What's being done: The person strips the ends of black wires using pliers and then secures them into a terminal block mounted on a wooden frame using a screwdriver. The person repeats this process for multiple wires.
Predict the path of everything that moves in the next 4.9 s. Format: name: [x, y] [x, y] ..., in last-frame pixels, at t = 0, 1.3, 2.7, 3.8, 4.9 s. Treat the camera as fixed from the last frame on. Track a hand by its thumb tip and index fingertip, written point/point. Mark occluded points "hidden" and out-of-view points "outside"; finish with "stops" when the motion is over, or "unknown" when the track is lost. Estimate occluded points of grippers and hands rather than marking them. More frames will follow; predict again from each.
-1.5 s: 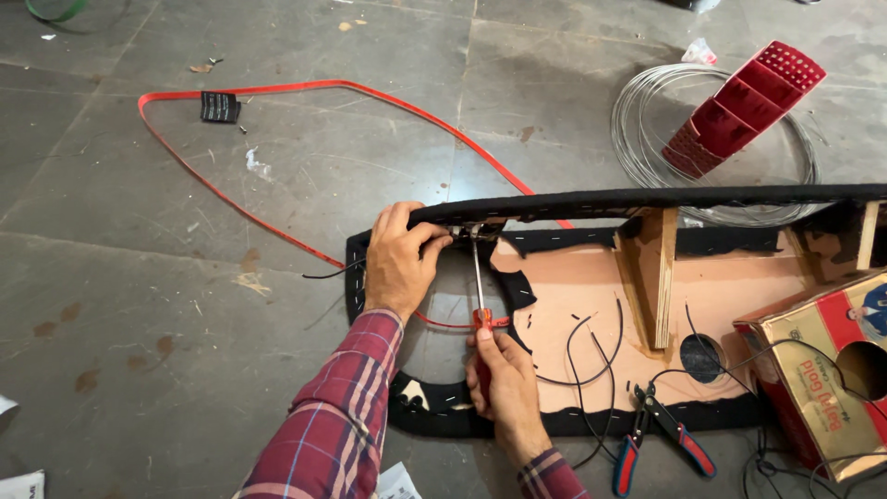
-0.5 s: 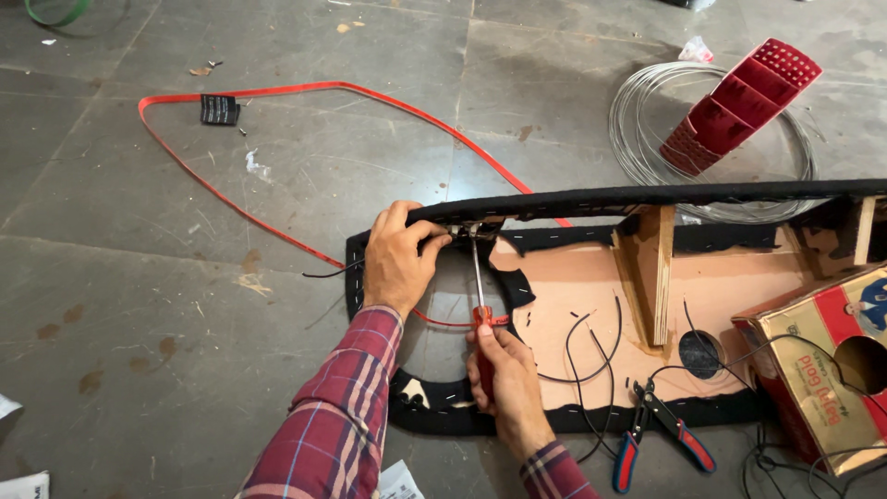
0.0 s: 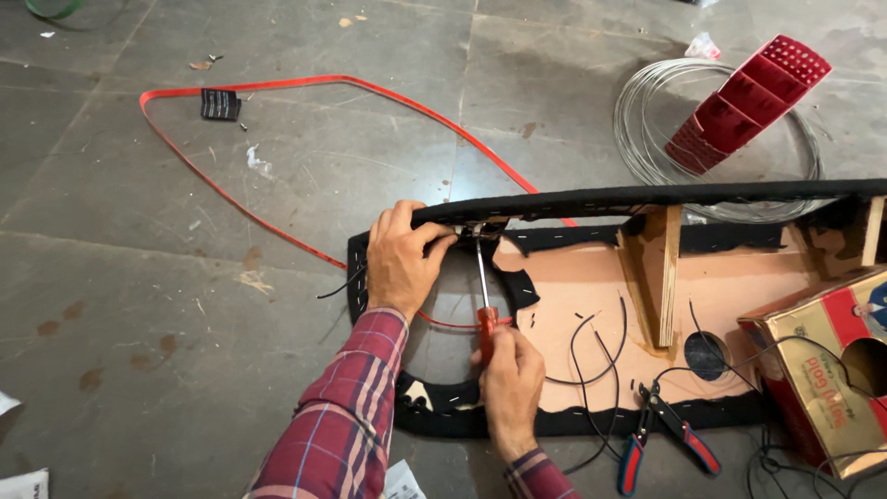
short black wire: [352, 279] [349, 298] [349, 301] hidden hidden
right hand: [492, 329]/[483, 326] [487, 334]/[491, 317] [477, 334]/[497, 308] [472, 336]/[495, 314] [479, 333]/[497, 313]

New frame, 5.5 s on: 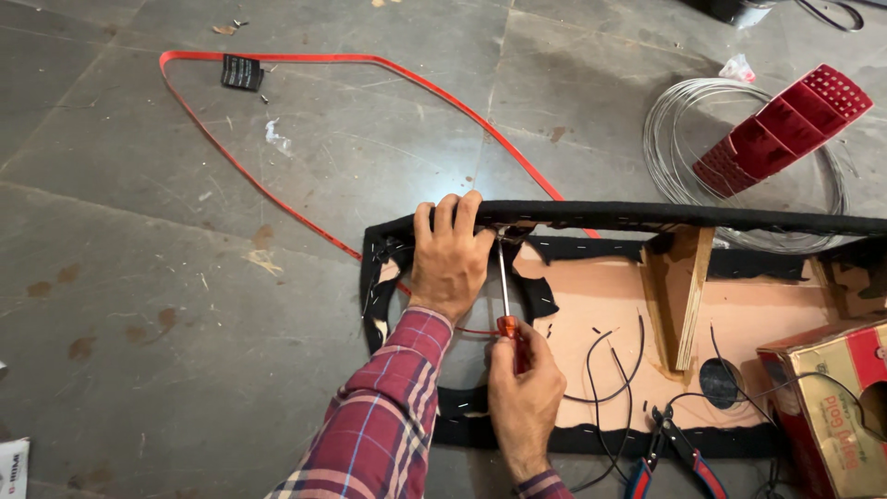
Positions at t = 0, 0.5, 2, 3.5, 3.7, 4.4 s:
left hand: [489, 236]/[483, 232] [493, 236]/[490, 230] [509, 238]/[508, 225] [505, 239]/[505, 225] stops
right hand: [503, 340]/[511, 324] [495, 345]/[516, 323] [511, 341]/[531, 319] [528, 332]/[521, 327] [507, 333]/[530, 329] [508, 336]/[516, 333]

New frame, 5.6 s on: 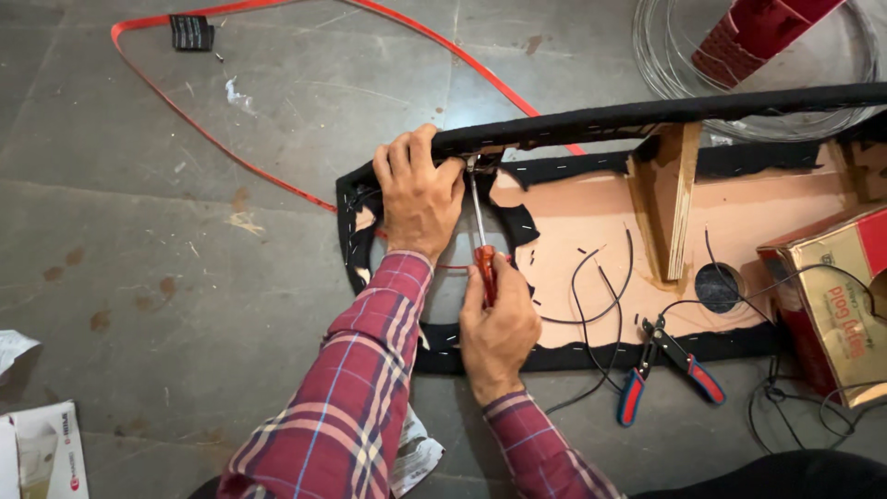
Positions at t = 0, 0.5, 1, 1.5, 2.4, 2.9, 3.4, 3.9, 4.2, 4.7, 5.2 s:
right hand: [475, 268]/[494, 258] [474, 270]/[493, 257] [486, 263]/[482, 260] [490, 259]/[481, 259] [469, 269]/[488, 258] [481, 268]/[480, 260] [479, 269]/[489, 254] [478, 270]/[487, 256] [495, 265]/[472, 281] [478, 272]/[494, 262] [489, 268]/[482, 265]

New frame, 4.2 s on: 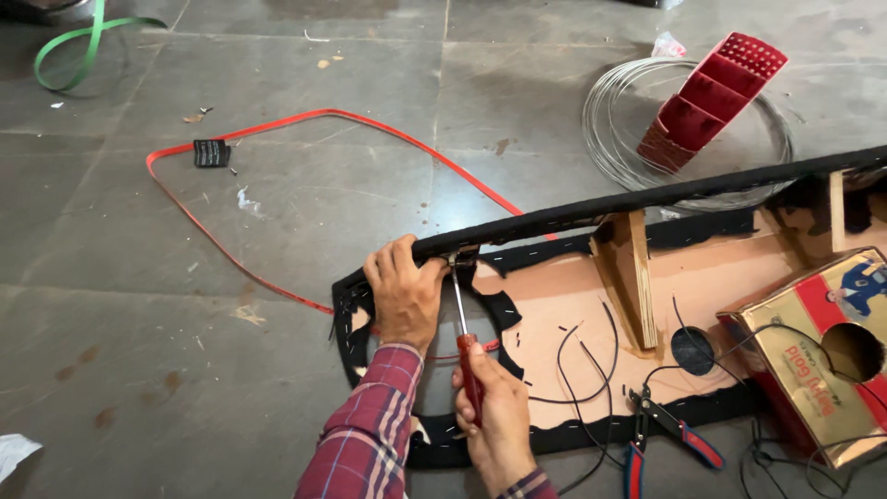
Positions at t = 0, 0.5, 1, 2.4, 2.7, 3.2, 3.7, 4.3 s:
red-handled screwdriver: [466, 340] [474, 339] [474, 339] [472, 342] [478, 360] [648, 351] [620, 356] [567, 355]
short black wire: [571, 394] [571, 394] [571, 394] [571, 394] [571, 394] [558, 450] [564, 365] [510, 354]
left hand: [448, 265]/[440, 258] [449, 268]/[441, 261] [450, 267]/[441, 262] [449, 269]/[439, 264] [441, 291]/[436, 277] [533, 380]/[535, 380] [554, 367]/[557, 347] [492, 354]/[495, 346]
right hand: [482, 347]/[462, 363] [467, 354]/[482, 344] [477, 350]/[470, 347] [484, 347]/[463, 351] [493, 360]/[481, 374] [627, 373]/[633, 362] [591, 374]/[611, 331] [538, 373]/[558, 343]

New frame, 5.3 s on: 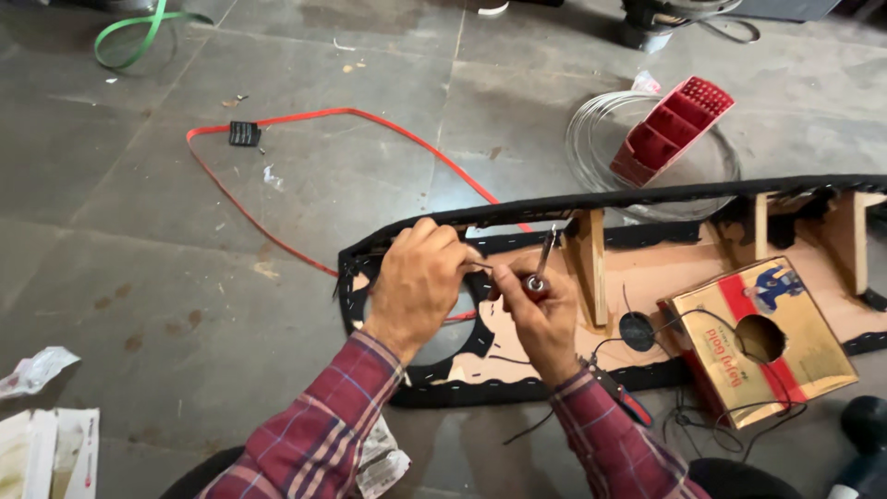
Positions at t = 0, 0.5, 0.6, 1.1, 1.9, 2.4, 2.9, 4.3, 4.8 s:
red-handled screwdriver: [539, 272] [548, 272] [546, 272] [551, 273] [568, 268] [547, 274] [536, 290] [590, 272] [598, 274]
short black wire: [480, 265] [479, 270] [487, 273] [484, 279] [455, 269] [456, 273] [471, 282] stops
left hand: [474, 265]/[472, 264] [477, 283]/[473, 260] [479, 291]/[480, 266] [483, 281]/[471, 275] [474, 277]/[459, 270] [475, 280]/[466, 266] [501, 280]/[505, 268] [506, 278]/[507, 282] [508, 281]/[514, 276]
right hand: [499, 271]/[495, 283] [506, 271]/[500, 287] [506, 273]/[501, 288] [509, 274]/[505, 291] [522, 267]/[515, 254] [502, 278]/[504, 271] [512, 276]/[517, 271] [531, 278]/[524, 269] [537, 283]/[529, 268]

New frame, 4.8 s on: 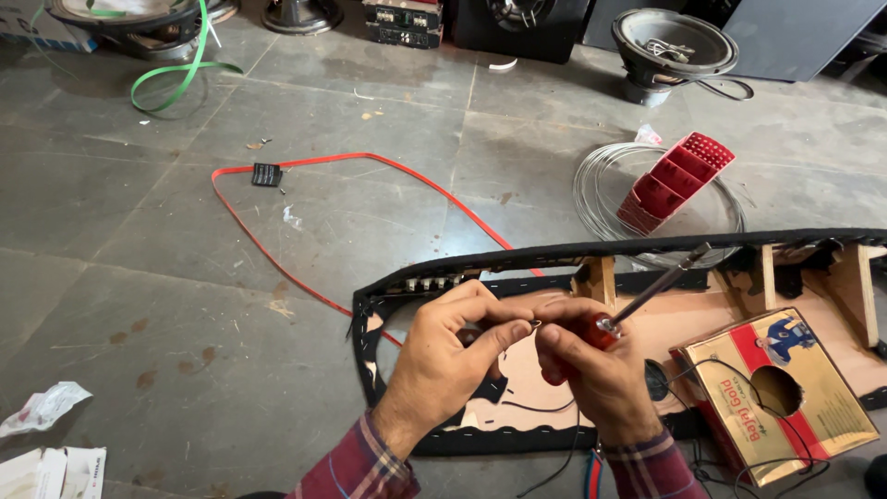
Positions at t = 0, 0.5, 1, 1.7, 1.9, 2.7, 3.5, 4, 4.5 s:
red-handled screwdriver: [613, 322] [612, 330] [613, 338] [613, 339] [612, 338] [605, 316] [438, 349] stops
short black wire: [485, 330] [486, 331] [483, 329] [484, 332] [484, 331] [489, 313] [318, 341] [332, 341] [334, 338]
left hand: [525, 328]/[530, 323] [528, 334]/[533, 326] [524, 333]/[523, 328] [527, 335]/[528, 330] [529, 332]/[533, 324] [492, 322]/[490, 312] [396, 291]/[393, 285] [404, 289]/[400, 284] [406, 287]/[402, 284]
right hand: [552, 329]/[544, 313] [551, 329]/[544, 322] [543, 341]/[545, 325] [549, 335]/[550, 328] [550, 334]/[551, 327] [546, 318]/[543, 316] [439, 363]/[442, 352] [440, 363]/[444, 351] [441, 356]/[444, 344]

